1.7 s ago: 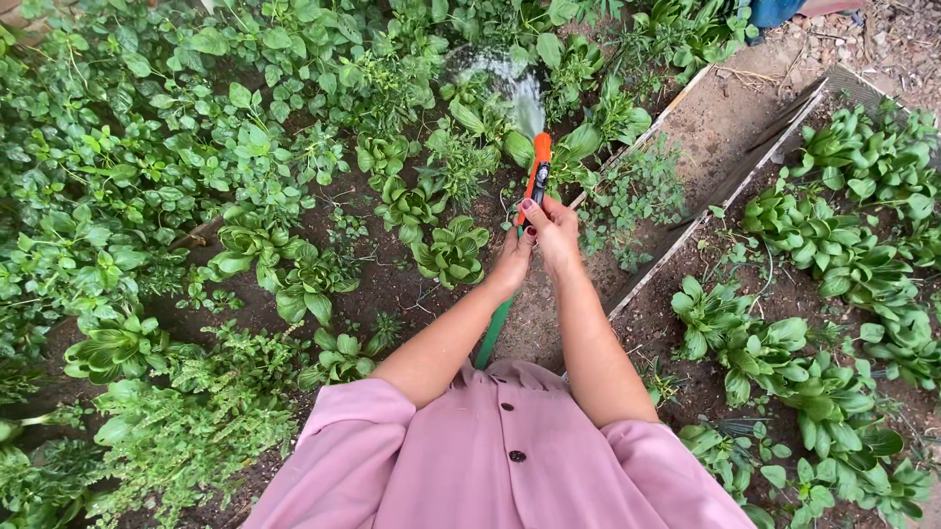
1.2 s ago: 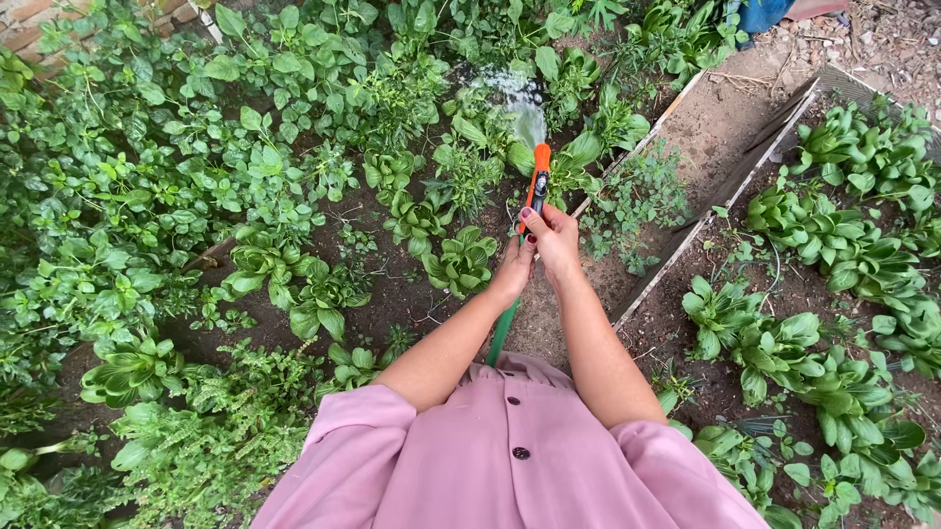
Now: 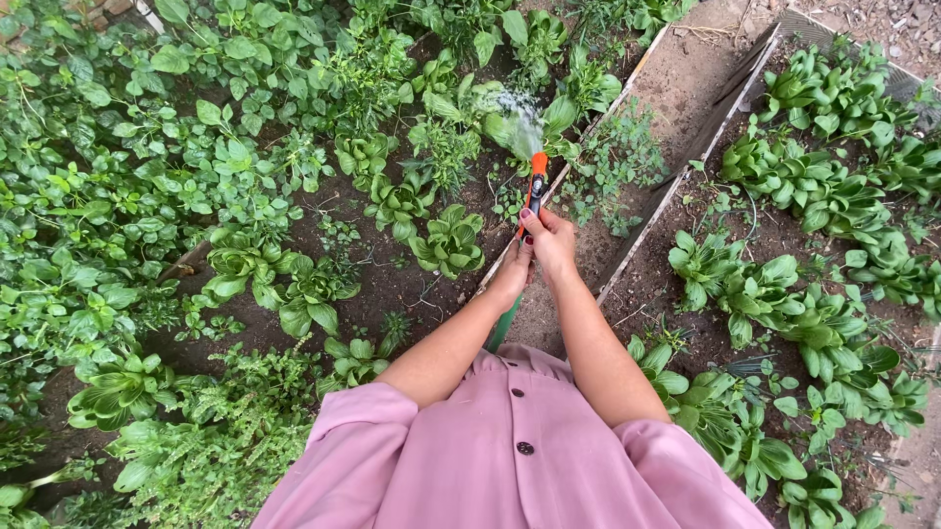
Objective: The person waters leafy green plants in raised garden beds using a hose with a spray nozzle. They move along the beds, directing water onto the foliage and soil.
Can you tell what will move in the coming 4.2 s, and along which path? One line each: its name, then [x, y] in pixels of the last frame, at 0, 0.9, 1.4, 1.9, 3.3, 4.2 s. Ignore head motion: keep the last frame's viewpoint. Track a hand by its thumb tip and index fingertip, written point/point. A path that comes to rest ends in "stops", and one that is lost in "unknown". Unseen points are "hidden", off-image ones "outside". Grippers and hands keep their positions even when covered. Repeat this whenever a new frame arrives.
green hose with orange spray nozzle: [535, 188] [519, 187] [473, 182] [453, 187] [470, 234] [564, 271]
left hand: [529, 239]/[534, 235] [515, 239]/[515, 232] [477, 237]/[471, 222] [459, 241]/[469, 237] [467, 284]/[480, 272] [546, 315]/[562, 323]
right hand: [525, 212]/[521, 215] [512, 216]/[506, 216] [467, 216]/[464, 206] [448, 221]/[447, 208] [458, 268]/[462, 250] [548, 296]/[552, 292]

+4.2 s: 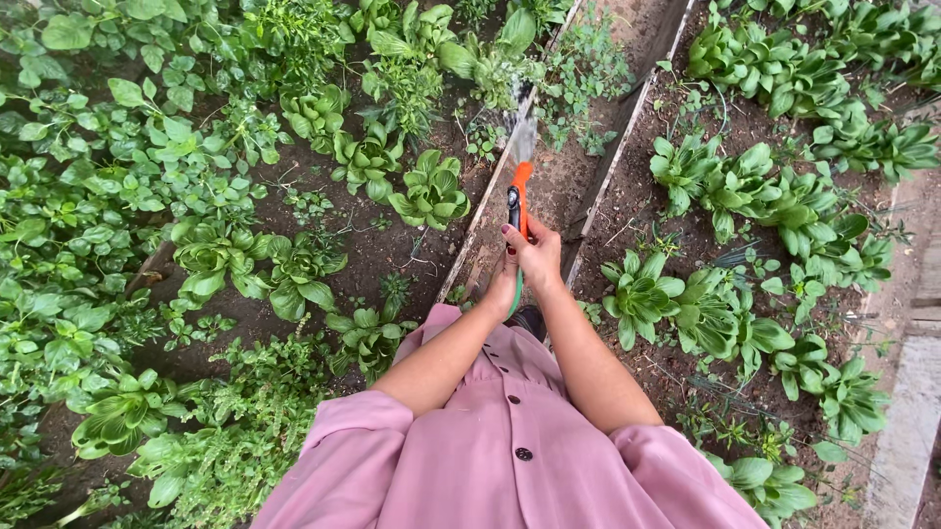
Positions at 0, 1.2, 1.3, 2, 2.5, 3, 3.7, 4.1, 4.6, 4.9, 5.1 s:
green hose with orange spray nozzle: [518, 197] [474, 200] [468, 200] [465, 204] [459, 219] [480, 213] [575, 56] [574, 24] [531, 1] outside outside
left hand: [509, 248]/[528, 251] [483, 247]/[494, 240] [478, 249]/[491, 240] [475, 253]/[484, 243] [470, 259]/[490, 267] [490, 250]/[505, 261] [566, 116]/[563, 116] [569, 88]/[565, 93] [531, 66]/[525, 67] [503, 38]/[493, 40] [476, 22]/[472, 20]
right hand: [505, 230]/[509, 224] [472, 232]/[473, 219] [466, 233]/[466, 221] [465, 239]/[466, 223] [456, 244]/[459, 241] [479, 234]/[481, 238] [566, 90]/[564, 85] [569, 59]/[567, 49] [528, 38]/[524, 28] [499, 14]/outside [471, 4]/outside

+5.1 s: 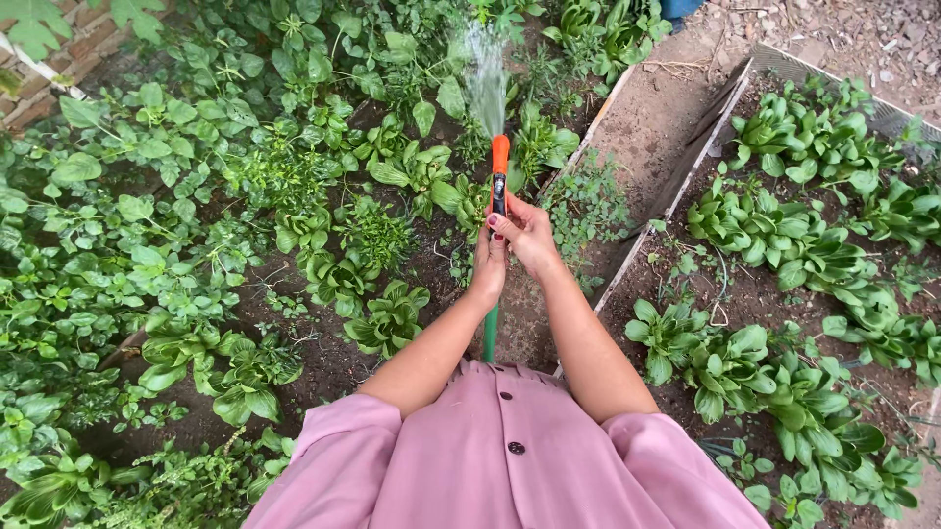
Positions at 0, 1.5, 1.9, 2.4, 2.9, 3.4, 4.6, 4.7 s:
green hose with orange spray nozzle: [498, 179] [371, 193] [358, 195] [340, 205] [327, 215] [341, 207] [391, 200] [399, 202]
left hand: [496, 230]/[495, 218] [392, 239]/[395, 232] [381, 239]/[381, 230] [372, 246]/[377, 238] [366, 253]/[367, 244] [376, 246]/[371, 235] [399, 246]/[396, 231] [407, 249]/[402, 234]
right hand: [492, 219]/[494, 195] [381, 233]/[374, 205] [370, 233]/[360, 214] [356, 240]/[344, 219] [345, 248]/[337, 237] [358, 241]/[349, 228] [383, 237]/[386, 212] [391, 238]/[394, 215]

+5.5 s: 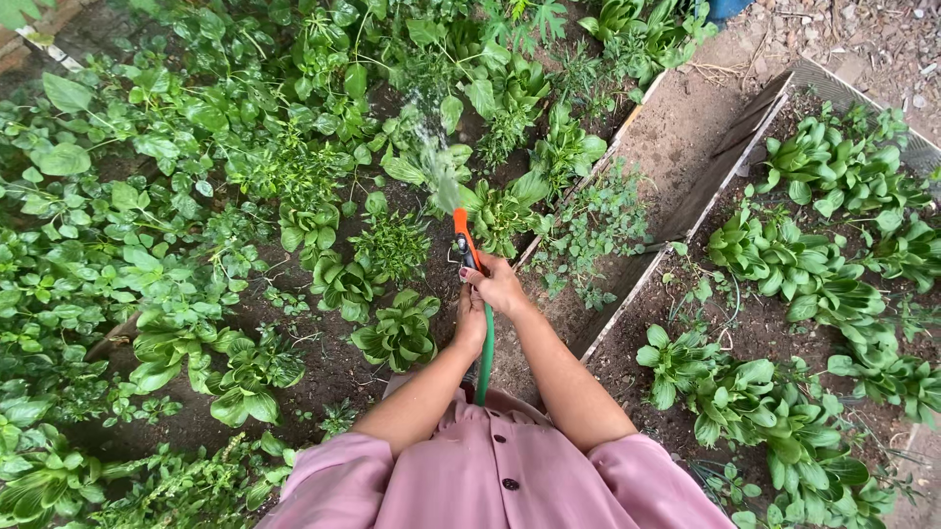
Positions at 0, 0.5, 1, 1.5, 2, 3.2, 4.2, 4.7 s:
green hose with orange spray nozzle: [465, 242] [503, 272] [546, 272] [590, 228] [585, 75] [592, 121] [578, 137] [579, 143]
left hand: [476, 286]/[473, 275] [517, 309]/[518, 303] [558, 315]/[561, 314] [599, 282]/[599, 271] [589, 138]/[594, 137] [595, 178]/[590, 161] [583, 198]/[575, 168] [579, 201]/[576, 183]
right hand: [463, 271]/[469, 256] [503, 296]/[507, 288] [546, 296]/[550, 293] [586, 258]/[589, 245] [583, 113]/[578, 108] [587, 160]/[594, 131] [578, 174]/[582, 143] [574, 173]/[574, 158]

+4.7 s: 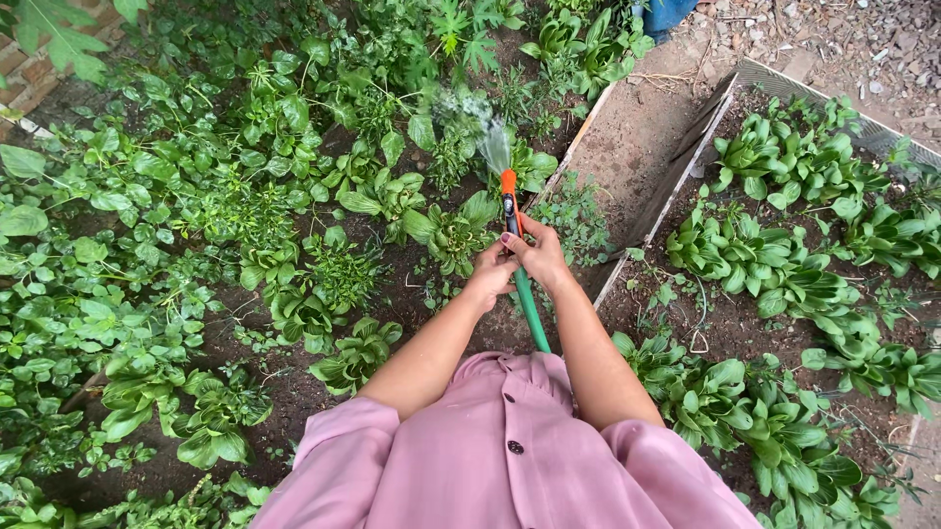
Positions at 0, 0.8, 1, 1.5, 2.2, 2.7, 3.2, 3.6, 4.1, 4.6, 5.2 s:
green hose with orange spray nozzle: [510, 204] [517, 208] [518, 209] [543, 233] [566, 244] [563, 241] [581, 220] [577, 215] [572, 198] [533, 167] [531, 191]
left hand: [518, 259]/[516, 240] [527, 258]/[525, 246] [527, 261]/[527, 248] [546, 281]/[548, 272] [571, 290]/[570, 283] [567, 286]/[568, 279] [576, 272]/[577, 252] [573, 270]/[575, 250] [570, 251]/[571, 232] [533, 219]/[533, 197] [529, 240]/[534, 213]
right hand: [504, 236]/[505, 220] [511, 240]/[515, 221] [510, 240]/[515, 221] [534, 260]/[537, 250] [557, 270]/[560, 263] [555, 266]/[558, 258] [566, 248]/[579, 225] [564, 246]/[574, 222] [560, 227]/[570, 206] [523, 197]/[533, 170] [517, 225]/[535, 188]

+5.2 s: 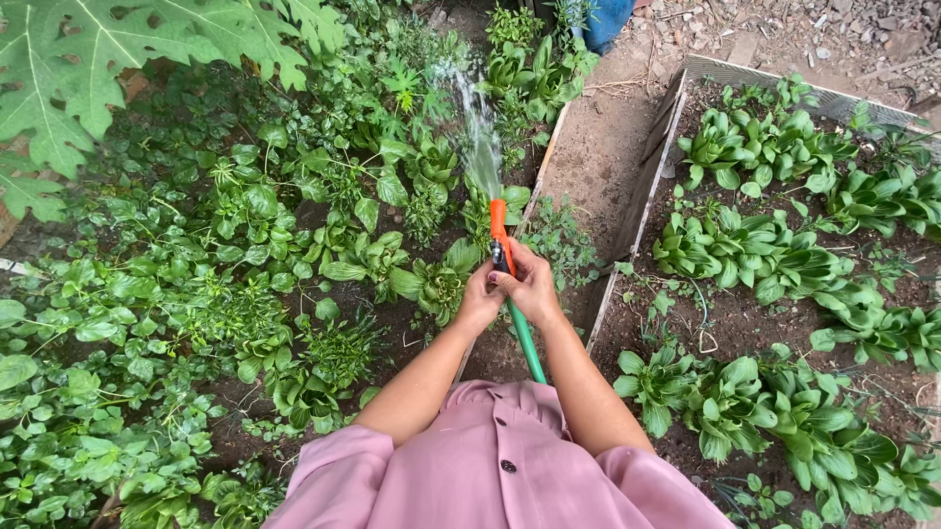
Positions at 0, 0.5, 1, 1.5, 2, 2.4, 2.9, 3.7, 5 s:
green hose with orange spray nozzle: [500, 240] [505, 237] [501, 238] [485, 240] [473, 243] [511, 235] [525, 229] [539, 234] [565, 221]
left hand: [509, 286]/[509, 258] [512, 284]/[515, 257] [511, 285]/[513, 258] [501, 286]/[497, 259] [494, 287]/[488, 262] [518, 283]/[521, 259] [532, 277]/[536, 258] [541, 283]/[548, 262] [564, 272]/[569, 251]
right hand: [492, 277]/[503, 238] [497, 274]/[508, 236] [495, 276]/[504, 237] [482, 279]/[488, 241] [471, 281]/[474, 242] [503, 270]/[514, 237] [517, 262]/[528, 231] [527, 267]/[540, 239] [552, 251]/[567, 221]

